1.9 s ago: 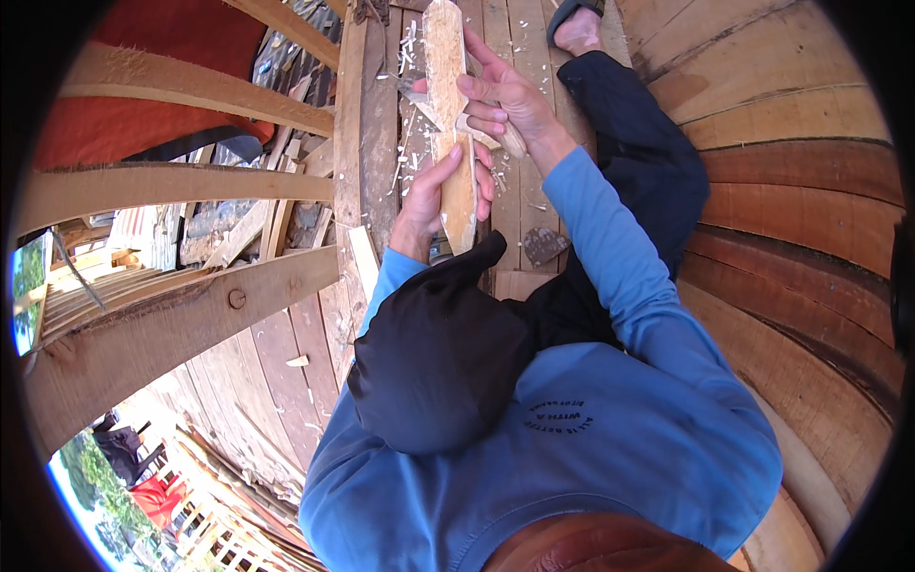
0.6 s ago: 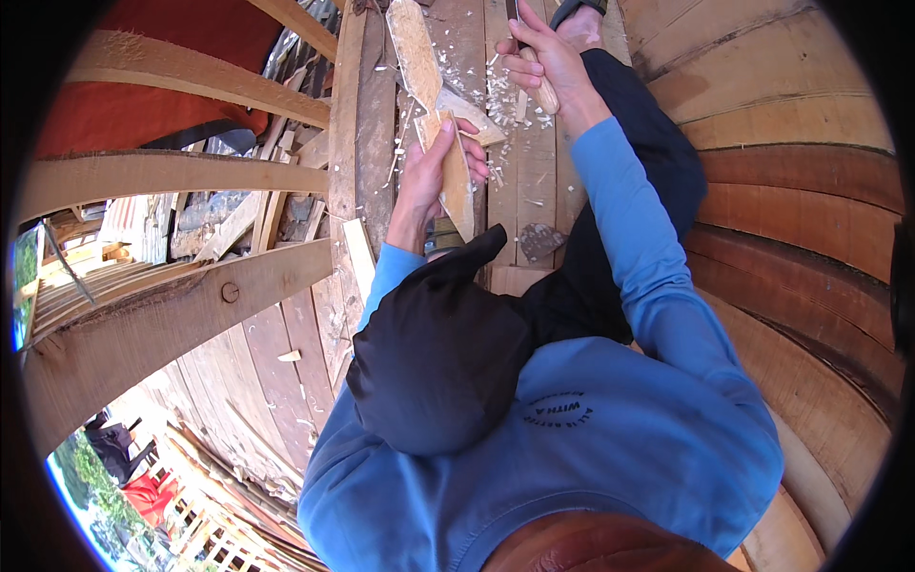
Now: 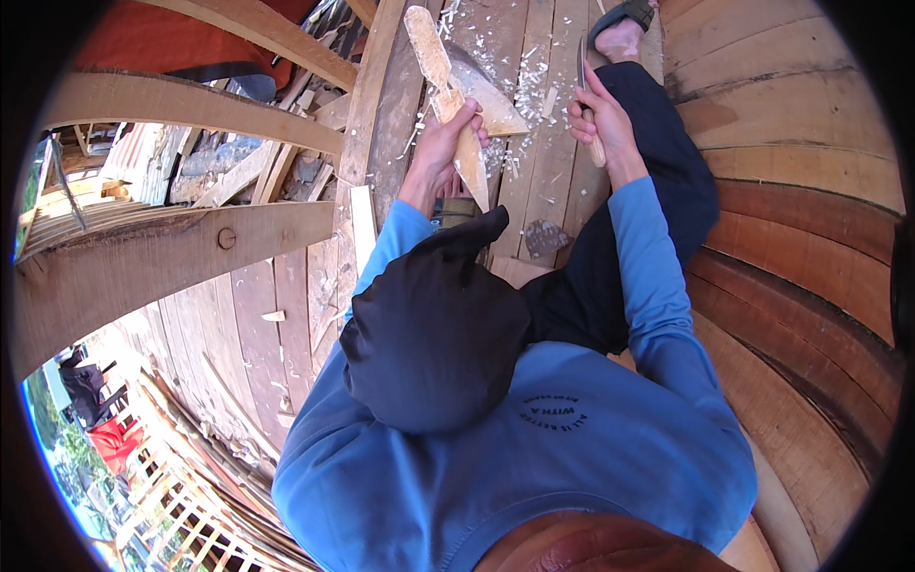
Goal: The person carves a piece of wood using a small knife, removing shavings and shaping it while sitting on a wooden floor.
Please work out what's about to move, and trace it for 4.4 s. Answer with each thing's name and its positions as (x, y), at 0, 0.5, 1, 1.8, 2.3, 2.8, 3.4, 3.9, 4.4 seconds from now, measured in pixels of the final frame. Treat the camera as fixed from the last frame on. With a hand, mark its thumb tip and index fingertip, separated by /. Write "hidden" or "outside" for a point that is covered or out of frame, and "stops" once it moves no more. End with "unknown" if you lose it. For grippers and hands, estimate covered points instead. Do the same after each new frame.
flat carved wooden piece with a narrow waist: (446, 90) (463, 89) (468, 93) (467, 85) (469, 87) (472, 89) (450, 81) (485, 114) (495, 102)
small curved knife with wooden handle: (586, 103) (545, 89) (520, 84) (528, 69) (529, 71) (527, 73) (513, 80) (520, 78) (511, 67)
left hand: (473, 103)/(475, 109) (484, 111)/(478, 125) (486, 114)/(479, 124) (492, 110)/(458, 101) (493, 114)/(458, 103) (494, 123)/(474, 105) (492, 107)/(478, 87) (387, 83)/(441, 128) (467, 146)/(485, 155)
right hand: (577, 90)/(581, 63) (533, 89)/(522, 57) (522, 87)/(501, 54) (528, 80)/(512, 43) (525, 82)/(511, 46) (525, 78)/(512, 44) (484, 93)/(524, 24) (527, 103)/(498, 26) (520, 86)/(492, 25)

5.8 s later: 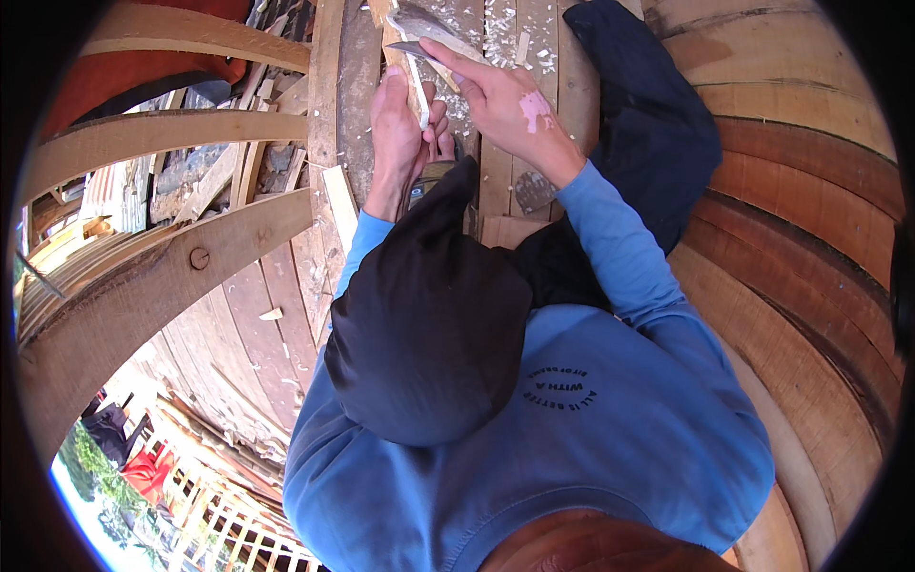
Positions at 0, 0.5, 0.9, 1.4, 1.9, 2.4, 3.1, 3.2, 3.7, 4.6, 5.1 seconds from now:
small curved knife with wooden handle: (450, 69) (446, 57) (439, 73) (441, 71) (438, 74) (445, 73) (440, 77) (446, 58) (433, 82) (437, 80) (429, 70)
left hand: (394, 66)/(421, 89) (393, 76)/(424, 92) (388, 74)/(417, 92) (388, 75)/(417, 95) (388, 76)/(414, 96) (392, 77)/(421, 101) (393, 80)/(418, 106) (399, 85)/(424, 110) (390, 83)/(416, 106) (392, 83)/(415, 109) (394, 87)/(419, 115)
right hand: (463, 79)/(430, 42) (453, 70)/(422, 33) (454, 88)/(418, 49) (454, 91)/(418, 52) (456, 95)/(419, 55) (463, 88)/(428, 50) (458, 92)/(421, 53) (460, 80)/(422, 43) (455, 96)/(414, 57) (455, 94)/(418, 58) (441, 84)/(410, 45)

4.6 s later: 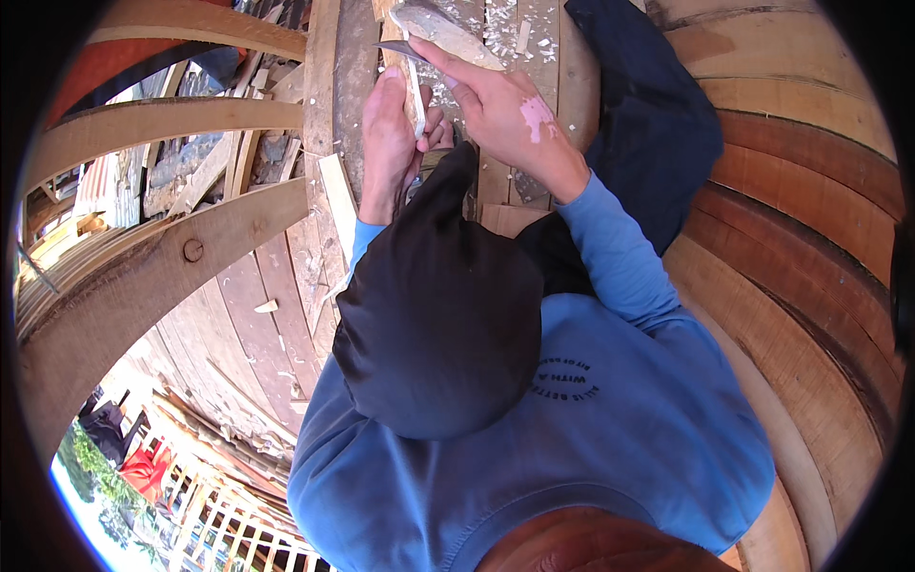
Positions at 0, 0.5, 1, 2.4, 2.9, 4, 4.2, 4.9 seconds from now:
flat carved wooden piece with a narrow waist: (395, 29) (398, 38) (387, 33) (377, 21) (406, 17) (392, 23) (382, 26) (395, 42)
small curved knife with wooden handle: (440, 64) (431, 54) (518, 71) (482, 45) (491, 43) (530, 71) (529, 81) (443, 83)
left hand: (393, 67)/(417, 94) (396, 71)/(421, 99) (373, 68)/(407, 93) (395, 72)/(394, 51) (425, 72)/(398, 83) (400, 73)/(418, 79) (404, 65)/(417, 73) (382, 73)/(416, 85)
right hand: (458, 79)/(421, 42) (444, 68)/(413, 28) (497, 59)/(519, 5) (431, 39)/outside (436, 34)/outside (502, 60)/(518, 26) (502, 68)/(507, 27) (465, 93)/(423, 63)

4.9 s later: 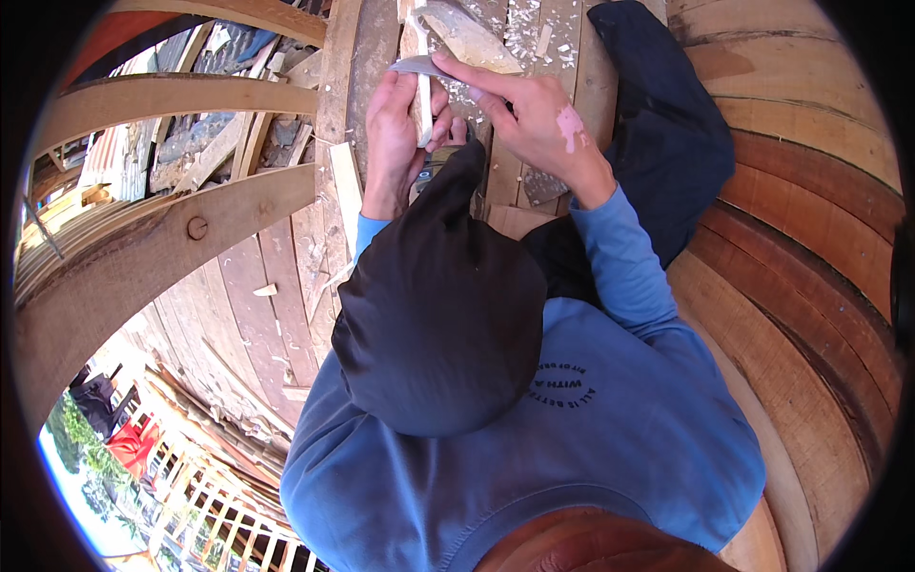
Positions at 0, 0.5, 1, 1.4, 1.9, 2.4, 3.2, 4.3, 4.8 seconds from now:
flat carved wooden piece with a narrow waist: (417, 36) (396, 36) (412, 41) stops
small curved knife with wooden handle: (463, 80) (451, 78) (449, 56) (453, 84) (453, 81) (453, 83) (457, 70) (455, 87) (452, 82)
left hand: (402, 66)/(435, 80) (394, 70)/(419, 93) (398, 68)/(426, 95) (400, 68)/(425, 96) (401, 69)/(427, 100) (403, 68)/(430, 102) (404, 69)/(429, 101) stops
right hand: (484, 92)/(444, 59) (471, 89)/(431, 49) (470, 82)/(431, 43) (476, 95)/(433, 56) (476, 97)/(433, 58) (476, 96)/(436, 53) (479, 88)/(439, 47) (484, 105)/(442, 61) (481, 104)/(438, 58)

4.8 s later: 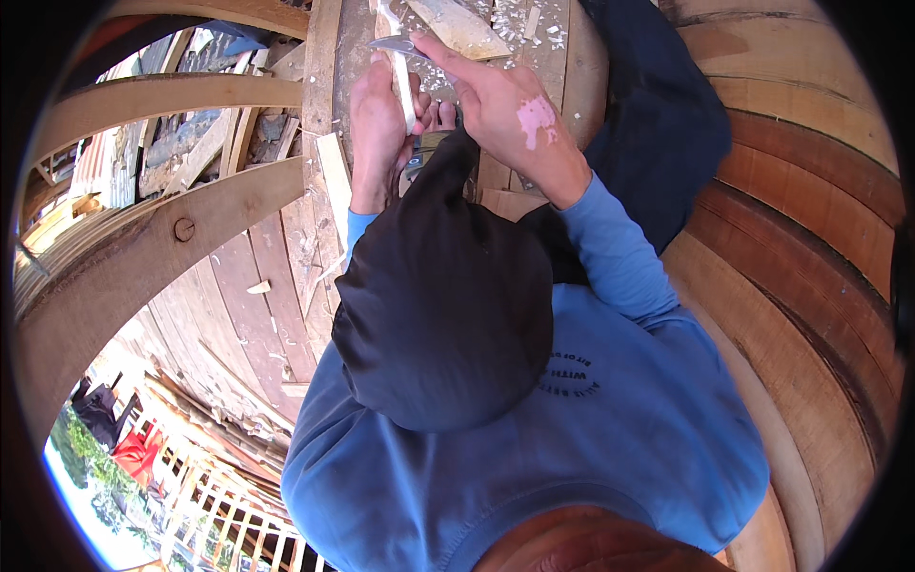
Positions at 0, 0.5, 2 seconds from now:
flat carved wooden piece with a narrow waist: (390, 23) (388, 19) outside
small curved knife with wooden handle: (437, 61) (433, 49) (513, 43)
left hand: (382, 51)/(410, 77) (383, 51)/(410, 75) (393, 42)/(418, 54)
right hand: (468, 83)/(422, 38) (464, 73)/(419, 32) (471, 31)/outside

